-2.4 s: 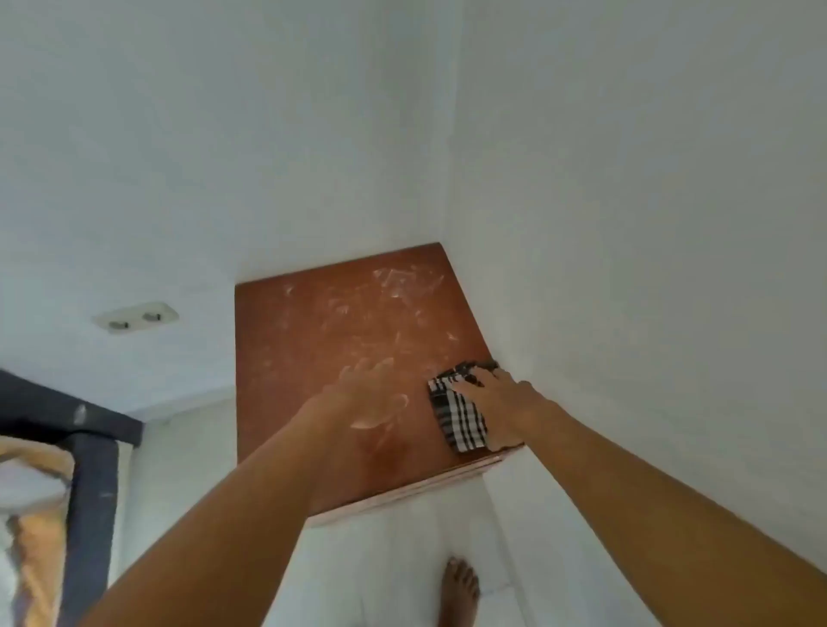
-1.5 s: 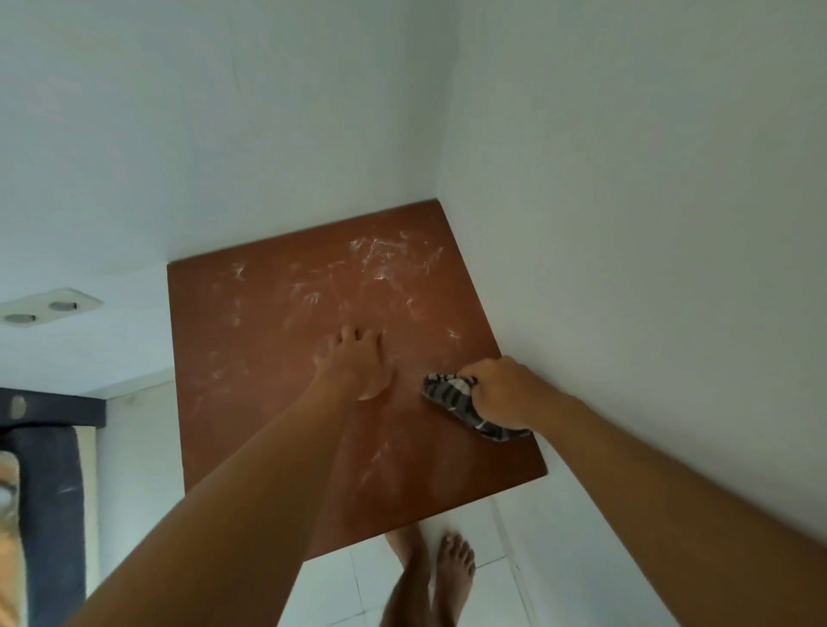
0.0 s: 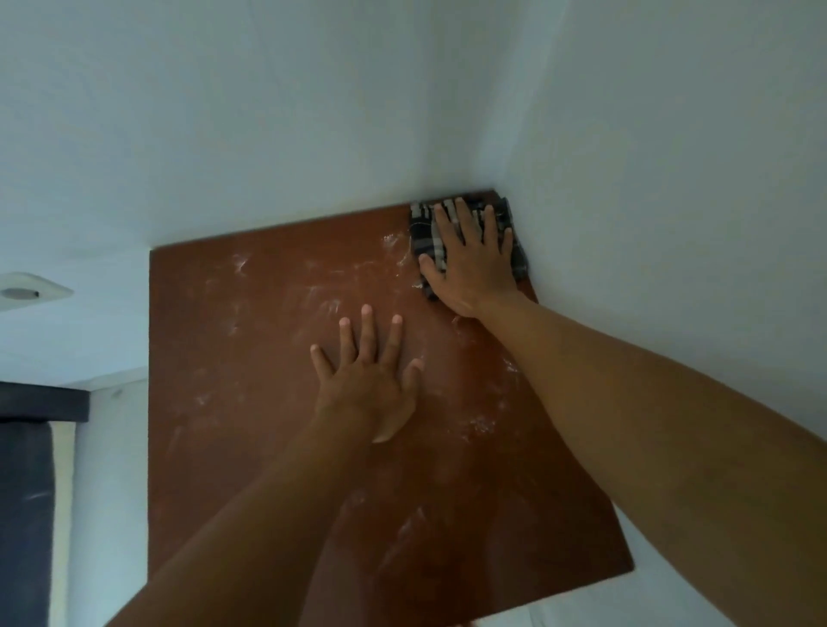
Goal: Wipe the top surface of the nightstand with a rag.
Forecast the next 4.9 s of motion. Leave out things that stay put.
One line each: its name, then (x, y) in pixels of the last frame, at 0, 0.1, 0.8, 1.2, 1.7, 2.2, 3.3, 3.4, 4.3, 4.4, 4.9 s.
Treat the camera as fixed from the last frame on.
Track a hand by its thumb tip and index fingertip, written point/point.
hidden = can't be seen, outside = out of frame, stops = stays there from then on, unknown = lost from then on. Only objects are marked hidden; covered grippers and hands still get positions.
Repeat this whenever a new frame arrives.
black and white plaid rag: (465, 239) (471, 257) (540, 467) (568, 549) outside (481, 547) (390, 236) (393, 245) (451, 456) (462, 493) (486, 609)
left hand: (419, 358)/(397, 312) (420, 358)/(396, 313) (451, 445)/(413, 394) (467, 517)/(421, 454) (469, 551)/(422, 481) (412, 488)/(369, 424) (365, 401)/(339, 350) (367, 399)/(340, 350) (382, 493)/(346, 434) (383, 525)/(347, 460) outside/(348, 555)
right hand: (421, 258)/(441, 208) (427, 275)/(448, 222) (485, 512)/(509, 417) (542, 604)/(535, 516) outside (513, 603)/(500, 508) (355, 255)/(371, 208) (357, 264)/(373, 217) (406, 485)/(426, 419) (415, 524)/(435, 453) outside/(458, 589)

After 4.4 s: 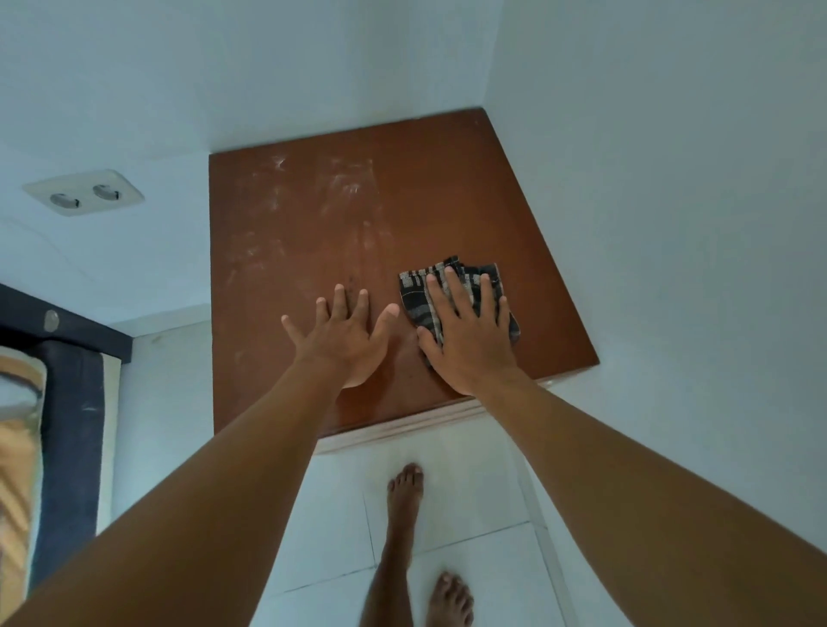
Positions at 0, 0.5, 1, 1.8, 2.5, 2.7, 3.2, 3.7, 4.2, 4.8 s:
black and white plaid rag: (456, 303) (477, 394) (465, 458) (326, 119) (351, 155) (354, 176) (371, 252) (404, 367) (417, 438) (262, 295)
left hand: (394, 307)/(365, 287) (398, 384)/(367, 352) (363, 365)/(333, 335) (313, 257)/(299, 231) (313, 257)/(301, 232) (313, 255)/(303, 234) (315, 299)/(297, 278) (321, 398)/(297, 363) (315, 447)/(288, 410) (194, 338)/(169, 310)
right hand: (420, 328)/(434, 274) (469, 431)/(455, 380) (489, 481)/(475, 427) (329, 140)/(333, 108) (317, 169)/(328, 139) (319, 190)/(330, 157) (331, 278)/(347, 232) (366, 410)/(374, 343) (429, 489)/(400, 429) (291, 324)/(266, 263)

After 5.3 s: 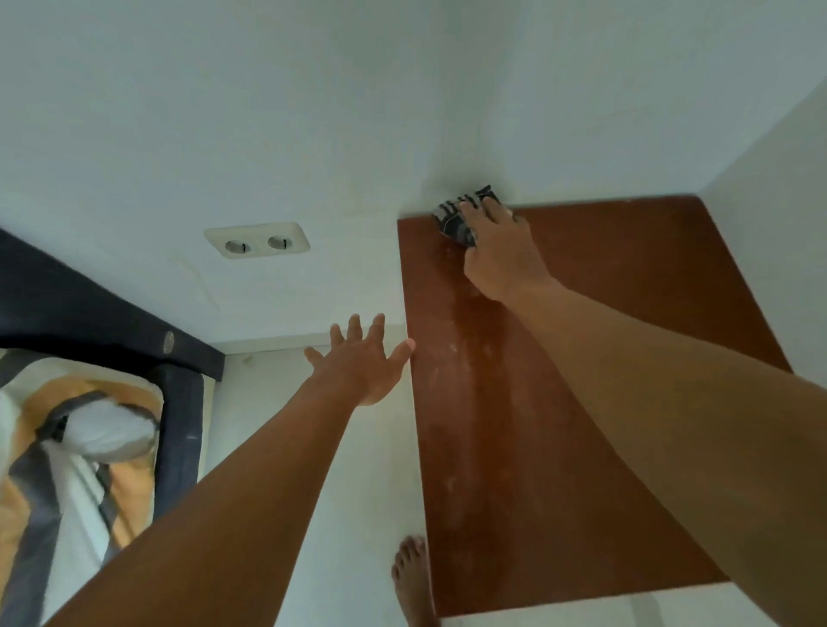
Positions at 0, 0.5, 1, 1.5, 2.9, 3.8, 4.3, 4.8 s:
black and white plaid rag: (465, 216) (477, 233) (485, 288) (505, 380) (511, 611) (418, 234) (421, 265) (440, 324)
left hand: (411, 339)/(379, 311) (416, 325)/(386, 314) (415, 331)/(385, 324) (423, 420)/(388, 401) (406, 536)/(367, 492) (406, 306)/(383, 303) (406, 307)/(392, 299) (412, 375)/(394, 349)
right hand: (473, 254)/(466, 205) (444, 246)/(457, 210) (447, 302)/(464, 260) (457, 404)/(479, 349) outside/(509, 590) (399, 257)/(398, 223) (407, 285)/(399, 251) (419, 345)/(416, 303)

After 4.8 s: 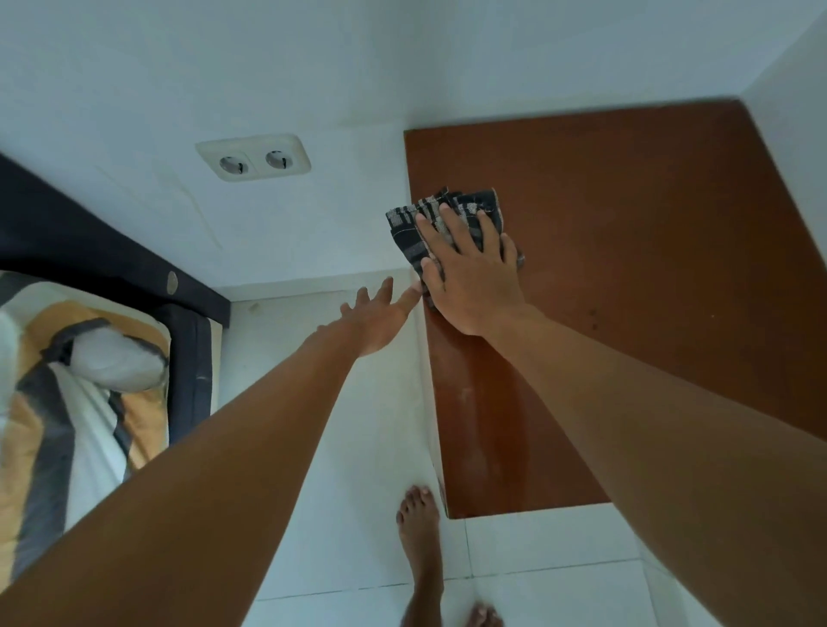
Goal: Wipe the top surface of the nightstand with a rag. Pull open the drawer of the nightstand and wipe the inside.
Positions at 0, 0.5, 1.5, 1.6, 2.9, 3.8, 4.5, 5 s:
black and white plaid rag: (452, 235) (480, 336) (499, 547) (492, 568) outside (696, 545) stops
wooden drawer with keyhole: (675, 514) (675, 514) (675, 514) (675, 514) (675, 514) (675, 514) (682, 534) (680, 530)
left hand: (422, 291)/(402, 275) (440, 369)/(407, 351) (409, 512)/(365, 450) (398, 495)/(351, 434) (479, 513)/(429, 454) (522, 561)/(477, 516) (522, 541)/(436, 519) (526, 557)/(459, 519)
right hand: (430, 257)/(426, 213) (452, 362)/(452, 309) (517, 611)/(485, 548) outside/(483, 562) outside (710, 572)/(728, 494) (710, 580)/(736, 504) (709, 576)/(736, 501)

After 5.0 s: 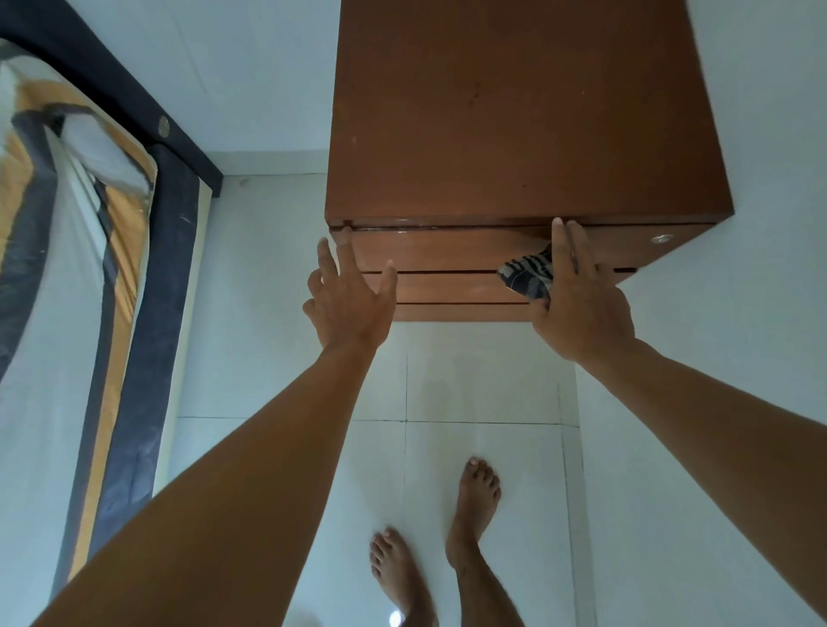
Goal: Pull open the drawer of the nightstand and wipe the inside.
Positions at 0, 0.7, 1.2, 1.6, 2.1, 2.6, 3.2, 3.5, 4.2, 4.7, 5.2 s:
black and white plaid rag: (529, 274) (529, 272) (525, 275) (523, 279) (521, 281) (523, 282) (415, 255) (351, 243) (488, 245) (556, 243) (662, 244)
wooden drawer with keyhole: (513, 247) (511, 246) (512, 248) (511, 246) (510, 247) (510, 257) (517, 264) (506, 269) stops
left hand: (389, 264)/(340, 233) (403, 274)/(361, 235) (386, 262)/(355, 235) (380, 219)/(324, 226) (372, 223)/(328, 232) (370, 223)/(336, 241) (348, 293)/(328, 240) (320, 306)/(330, 250) (356, 290)/(324, 238) (386, 291)/(351, 240) (381, 292)/(349, 239)
right hand: (539, 299)/(562, 225) (538, 296)/(559, 222) (532, 287)/(559, 212) (530, 291)/(560, 213) (530, 296)/(559, 213) (534, 294)/(558, 213) (438, 289)/(431, 242) (349, 282)/(348, 235) (484, 285)/(483, 233) (560, 284)/(555, 236) (665, 284)/(663, 231)

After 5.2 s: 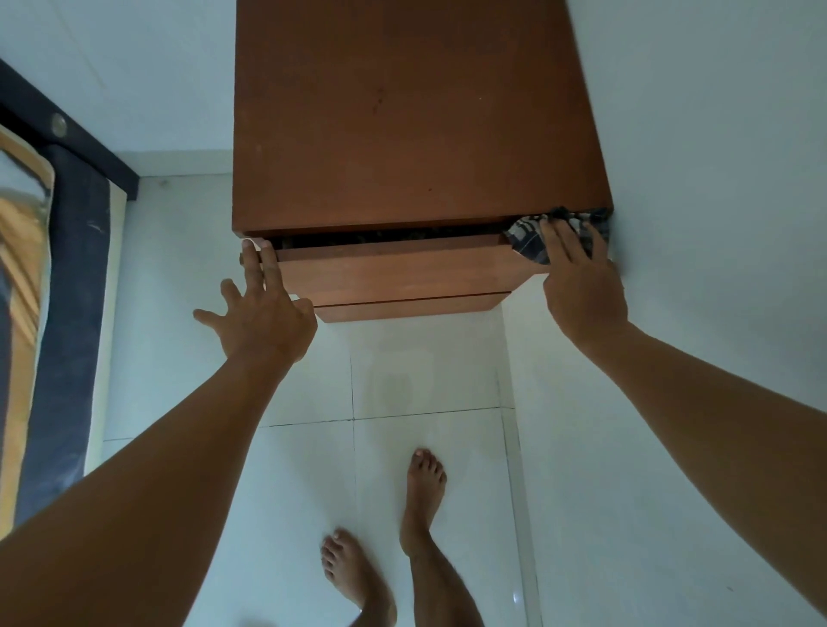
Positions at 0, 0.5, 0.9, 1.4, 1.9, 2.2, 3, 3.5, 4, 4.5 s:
black and white plaid rag: (556, 238) (551, 248) (351, 266) (293, 244) (408, 243) (545, 236) (317, 277) (434, 269) (522, 266) (547, 273)
left hand: (299, 297)/(261, 246) (292, 296)/(262, 242) (271, 305)/(264, 251) (271, 307)/(268, 258) (280, 297)/(262, 253) (283, 296)/(260, 251) (269, 303)/(257, 253) (289, 303)/(262, 257) stops
right hand: (561, 274)/(555, 226) (555, 272)/(566, 266) (355, 300)/(354, 251) (286, 280)/(283, 238) (391, 267)/(402, 233) (522, 253)/(542, 227) (288, 301)/(284, 288) (409, 288)/(420, 269) (498, 278)/(515, 262) (521, 285)/(559, 261)

